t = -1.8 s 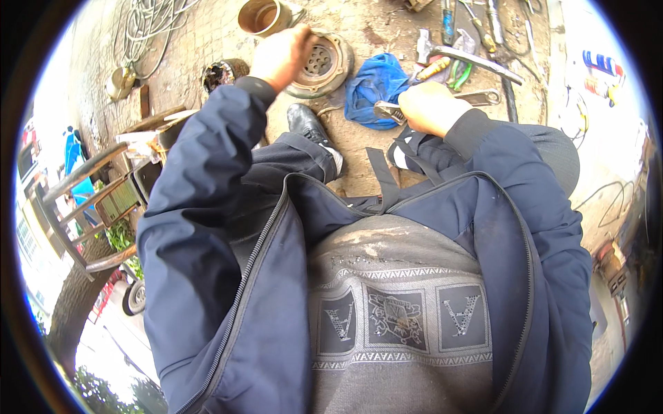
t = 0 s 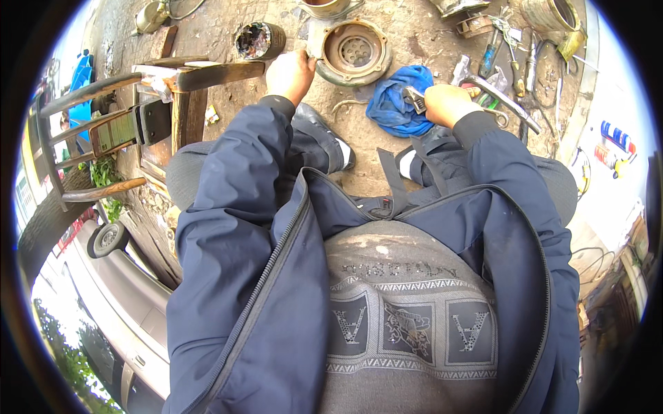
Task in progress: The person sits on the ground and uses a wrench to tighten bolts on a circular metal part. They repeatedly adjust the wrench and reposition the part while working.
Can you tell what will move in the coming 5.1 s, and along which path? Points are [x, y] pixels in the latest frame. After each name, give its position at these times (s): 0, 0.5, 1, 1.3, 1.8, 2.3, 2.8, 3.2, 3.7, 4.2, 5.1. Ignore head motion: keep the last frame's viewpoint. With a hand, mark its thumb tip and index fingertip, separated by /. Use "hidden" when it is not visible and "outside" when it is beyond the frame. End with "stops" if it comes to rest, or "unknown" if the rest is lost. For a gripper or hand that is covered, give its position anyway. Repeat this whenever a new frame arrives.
adjustable wrench: [448, 108] [448, 110] [445, 109] [444, 108] [445, 107] [446, 109] [446, 109] [445, 109] [448, 109] [467, 94] [463, 58]
round metal pump housing: [350, 51] [350, 51] [350, 51] [350, 51] [350, 51] [350, 51] [350, 51] [350, 51] [354, 50] [353, 45] [367, 15]
left hand: [315, 60]/[305, 62] [319, 59]/[307, 61] [321, 55]/[310, 57] [315, 56]/[309, 56] [319, 55]/[310, 54] [319, 54]/[311, 52] [327, 61]/[316, 54] [320, 53]/[316, 56] [348, 32]/[342, 9] outside [329, 12]/outside
right hand: [435, 108]/[437, 104] [435, 111]/[434, 107] [434, 111]/[434, 108] [434, 111]/[433, 108] [431, 110]/[430, 107] [432, 110]/[432, 109] [432, 110]/[431, 108] [431, 110]/[430, 107] [436, 111]/[434, 109] [451, 85]/[455, 80] [459, 16]/[449, 34]

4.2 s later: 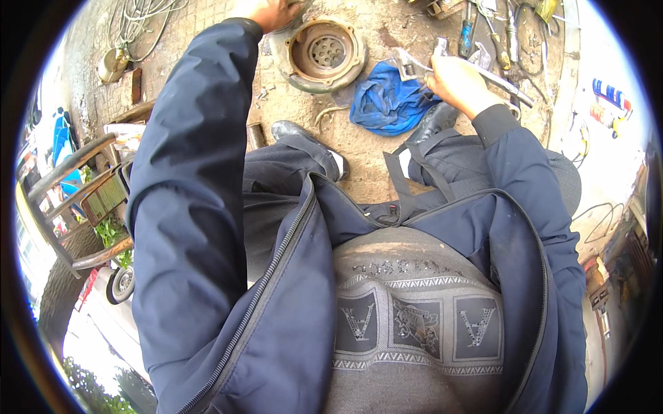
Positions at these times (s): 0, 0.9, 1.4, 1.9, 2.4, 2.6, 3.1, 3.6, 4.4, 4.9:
adjustable wrench: [452, 81] [443, 51] [416, 2] outside outside outside [463, 86] [450, 98] stops
round metal pump housing: [321, 52] [329, 15] [323, 17] [318, 22] [319, 21] [322, 20] [331, 16] stops
left hand: [305, 5]/outside [287, 22]/outside [283, 7]/[262, 7] [282, 7]/[263, 8] [283, 6]/[262, 5] [284, 8]/[262, 3] [353, 37]/[348, 24] [321, 32]/[318, 28] [334, 33]/[329, 30] [338, 37]/[328, 36]
right hand: [433, 75]/[435, 68] [431, 5]/[422, 26] [368, 28]/[382, 10] [363, 15]/outside [363, 21]/[353, 3] [368, 22]/[352, 5] [407, 99]/[426, 83] [397, 121]/[410, 106] stops

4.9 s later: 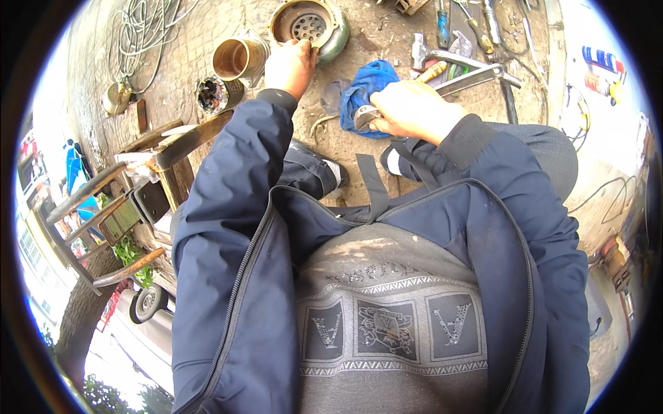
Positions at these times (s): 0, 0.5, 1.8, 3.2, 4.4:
adjustable wrench: [430, 95] [429, 93] [429, 94] [436, 88] [329, 13]
left hand: [315, 50]/[306, 51] [310, 51]/[306, 49] [321, 51]/[303, 44] [319, 58]/[307, 43] [330, 54]/[326, 42]
right hand: [377, 126]/[390, 111] [377, 126]/[388, 112] [383, 121]/[386, 114] [384, 107]/[400, 95] [332, 31]/[336, 15]

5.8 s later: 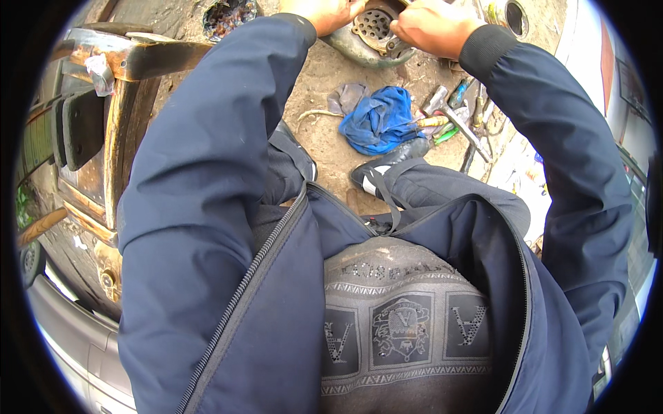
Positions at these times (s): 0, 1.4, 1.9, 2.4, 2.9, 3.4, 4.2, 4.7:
adjustable wrench: [420, 19] [469, 46] [411, 15] [411, 95] [451, 85] [412, 15] [444, 89] [451, 8]
right hand: [409, 39]/[415, 40] [422, 61]/[431, 45] [394, 38]/[399, 34] [396, 61]/[394, 79] [405, 72]/[428, 70] [404, 38]/[402, 30] [410, 63]/[418, 76] [419, 52]/[409, 32]

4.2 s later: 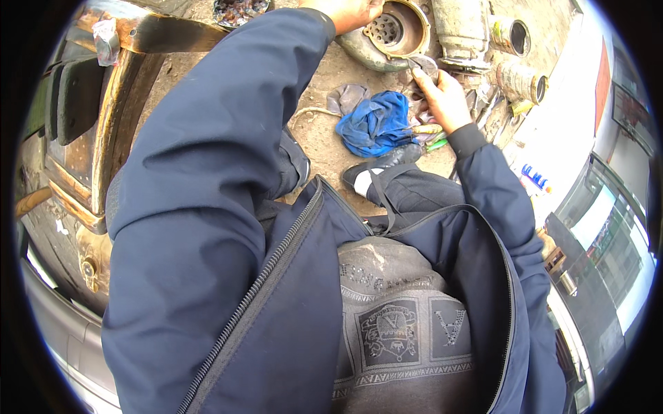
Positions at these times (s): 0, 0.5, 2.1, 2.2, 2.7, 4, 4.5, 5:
adjustable wrench: [445, 98] [462, 23] [472, 73] [473, 67] [428, 23] [476, 56] [437, 29] [378, 98]
right hand: [416, 70]/[421, 84] [425, 60]/[418, 40] [421, 71]/[438, 65] [422, 68]/[437, 60] [414, 51]/[415, 35] [421, 67]/[434, 56] [413, 57]/[420, 44] [400, 64]/[380, 76]

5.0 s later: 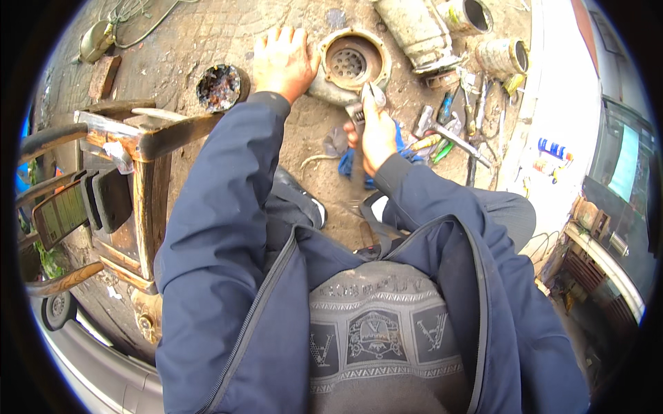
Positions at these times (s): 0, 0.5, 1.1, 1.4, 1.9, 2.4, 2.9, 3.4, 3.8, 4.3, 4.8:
adjustable wrench: [359, 135] [442, 66] [401, 47] [379, 50] [350, 140] [436, 70] [420, 52] [374, 138] [435, 76] [371, 55] [421, 60]
left hand: [313, 48]/[304, 38] [314, 44]/[304, 38] [313, 47]/[306, 40] [316, 46]/[307, 37] [313, 46]/[304, 40] [316, 50]/[309, 40] [323, 49]/[305, 36] [322, 47]/[304, 35] [323, 46]/[305, 27] [330, 72]/[320, 37] [319, 60]/[314, 38]
right hand: [367, 97]/[355, 113] [390, 92]/[403, 77] [383, 84]/[376, 66] [380, 83]/[381, 65] [370, 96]/[351, 112] [388, 92]/[399, 76] [376, 89]/[391, 75] [376, 94]/[368, 111] [386, 93]/[401, 79] [379, 85]/[368, 70] [377, 91]/[389, 77]

